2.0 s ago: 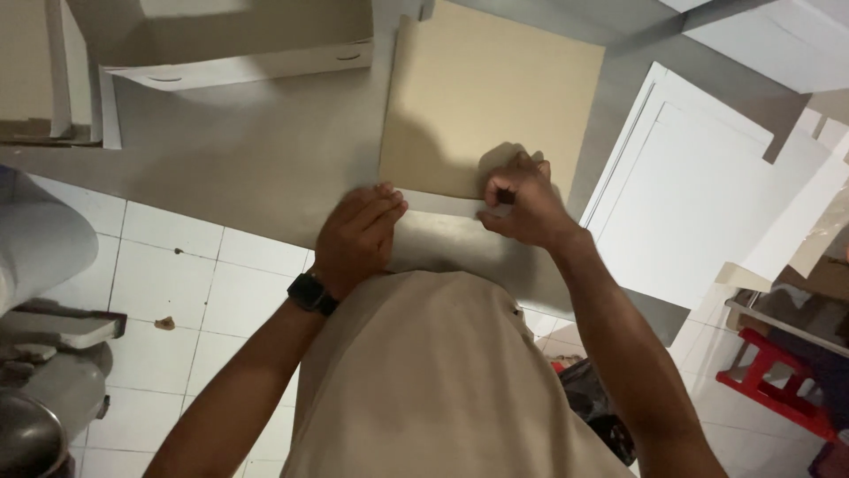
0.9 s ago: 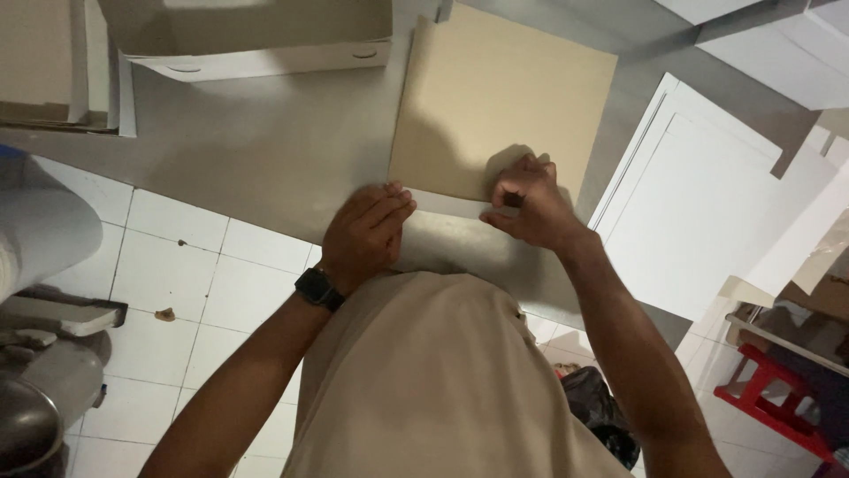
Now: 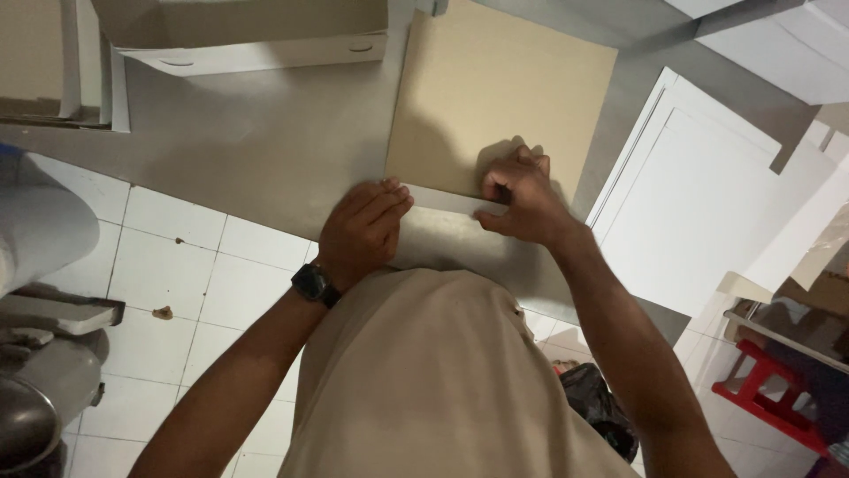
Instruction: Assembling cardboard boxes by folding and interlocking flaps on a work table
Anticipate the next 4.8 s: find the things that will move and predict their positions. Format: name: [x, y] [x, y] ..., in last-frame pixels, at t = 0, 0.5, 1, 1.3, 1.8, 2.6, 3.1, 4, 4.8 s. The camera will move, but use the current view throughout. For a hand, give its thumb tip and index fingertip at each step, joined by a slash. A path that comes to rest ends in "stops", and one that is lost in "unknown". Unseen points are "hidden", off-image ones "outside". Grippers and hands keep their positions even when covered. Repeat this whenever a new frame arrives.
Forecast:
flat tan cardboard box blank: [495, 113] [490, 107] [488, 102] [490, 104] [506, 114] [501, 133] [487, 140] [481, 152] [488, 168]
left hand: [402, 210]/[414, 203] [402, 208]/[411, 200] [403, 208]/[412, 203] [403, 211]/[412, 203] [429, 206]/[442, 186] [515, 220]/[508, 227] [505, 253]/[522, 231] [510, 267]/[559, 216] [519, 204]/[547, 163]
right hand: [477, 214]/[493, 202] [429, 203]/[436, 184] [453, 206]/[469, 173] [515, 209]/[537, 179] [556, 223]/[560, 216] [577, 220]/[580, 215] [573, 229]/[595, 215] [529, 261]/[570, 233] [588, 186]/[601, 174]

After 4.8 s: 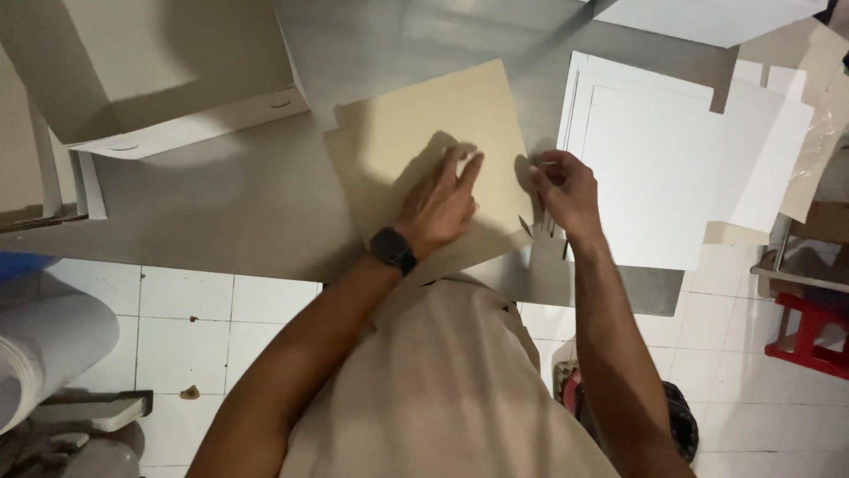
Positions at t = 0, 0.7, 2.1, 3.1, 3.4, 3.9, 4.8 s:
left hand: [471, 201]/[483, 158] [468, 197]/[482, 101] [463, 200]/[480, 108] [463, 205]/[470, 105] [464, 204]/[472, 106] [465, 200]/[473, 105] [424, 125]/[412, 69]
right hand: [531, 170]/[542, 157] [506, 170]/[518, 142] [479, 188]/[487, 146] [487, 105]/[499, 119] [499, 139]/[508, 151] [517, 192]/[528, 205] [506, 222]/[525, 208]

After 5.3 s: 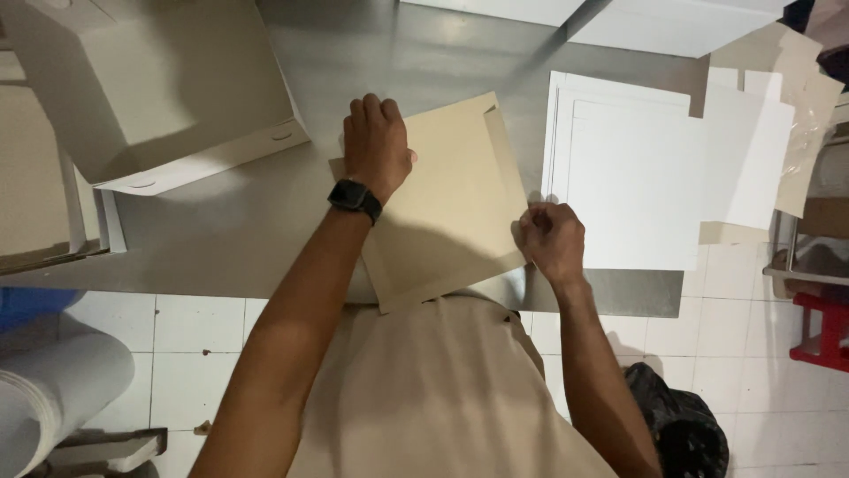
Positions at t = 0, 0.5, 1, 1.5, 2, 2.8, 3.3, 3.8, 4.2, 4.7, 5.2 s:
flat tan cardboard box blank: [432, 202] [441, 205] [441, 206] [441, 215] [443, 220] [443, 223] [434, 223] stops
left hand: [410, 157]/[391, 121] [417, 159]/[413, 125] [414, 147]/[422, 139] [391, 148]/[396, 146] [404, 161]/[400, 165] [380, 171]/[392, 164] [351, 158]/[363, 156] [365, 187]/[366, 174] [388, 182]/[392, 168] [406, 191]/[412, 167] [411, 194]/[415, 164]
right hand: [526, 221]/[533, 211] [497, 185]/[517, 142] [501, 129]/[496, 119] [488, 148]/[495, 148] [496, 148]/[492, 148] [497, 158]/[499, 147] [487, 152]/[487, 146] [487, 160]/[486, 146] [485, 175]/[487, 151] [482, 184]/[488, 155] [457, 198]/[463, 161]

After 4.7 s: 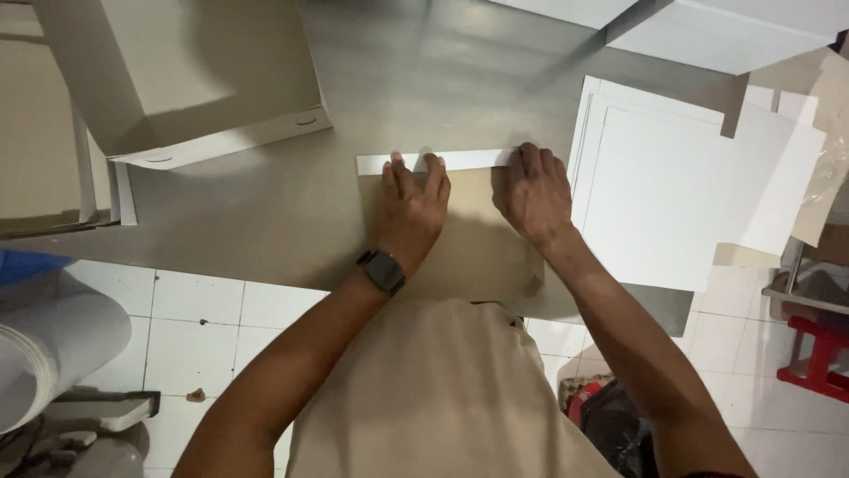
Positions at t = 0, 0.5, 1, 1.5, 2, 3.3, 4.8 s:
left hand: [429, 188]/[438, 164] [434, 191]/[441, 161] [433, 188]/[438, 159] [430, 192]/[435, 159] [422, 201]/[431, 162] [436, 182]/[433, 138] [499, 126]/[503, 122]
right hand: [504, 186]/[514, 157] [478, 198]/[489, 161] [439, 191]/[442, 181] [465, 193]/[474, 178] [512, 185]/[521, 177] [486, 190]/[511, 139] [519, 134]/[526, 114]

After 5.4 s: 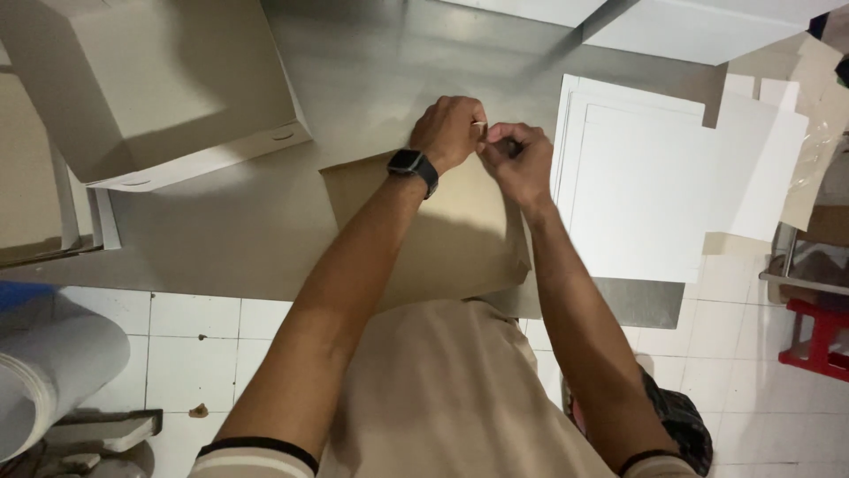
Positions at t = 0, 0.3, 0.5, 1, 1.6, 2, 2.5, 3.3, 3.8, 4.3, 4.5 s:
left hand: [480, 130]/[482, 130] [477, 128]/[479, 142] [466, 133]/[467, 142] [337, 157]/[340, 143] [335, 159]/[343, 165] [334, 153]/[341, 159] [327, 161]/[326, 169] [343, 159]/[345, 164] [347, 157]/[347, 162] [358, 164]/[355, 173] [356, 163]/[350, 173]
right hand: [478, 146]/[484, 137] [479, 144]/[483, 134] [477, 142]/[484, 143] [482, 143]/[489, 146] [482, 143]/[490, 145] [481, 144]/[490, 147] [480, 144]/[488, 148] [479, 144]/[488, 149] [480, 145]/[490, 148] [489, 157]/[481, 156] [483, 158]/[482, 159]

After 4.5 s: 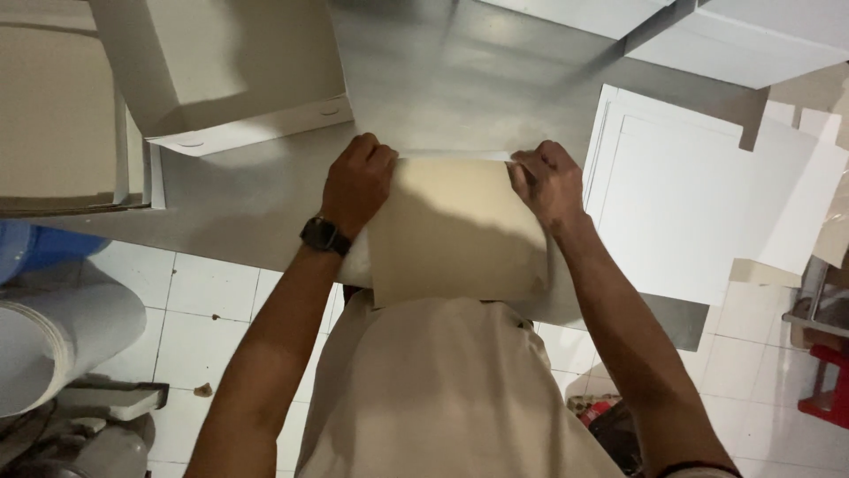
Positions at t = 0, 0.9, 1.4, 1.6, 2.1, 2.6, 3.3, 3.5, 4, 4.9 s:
flat tan cardboard box blank: [456, 226] [460, 228] [457, 228] [459, 226] [457, 227] [457, 226] [458, 219] [460, 219] [458, 216] [464, 207]
left hand: [393, 153]/[387, 162] [399, 186]/[399, 170] [417, 187]/[424, 158] [429, 179]/[430, 164] [446, 191]/[451, 164] [442, 197]/[455, 164] [403, 162]/[378, 136] [413, 144]/[391, 133] [418, 144]/[403, 133] [403, 146]/[398, 119]
right hand: [517, 160]/[515, 161] [509, 173]/[511, 163] [484, 191]/[485, 163] [475, 195]/[468, 159] [455, 190]/[450, 158] [468, 199]/[458, 163] [524, 157]/[545, 150] [528, 150]/[541, 149] [533, 147]/[546, 149] [563, 165]/[573, 157]

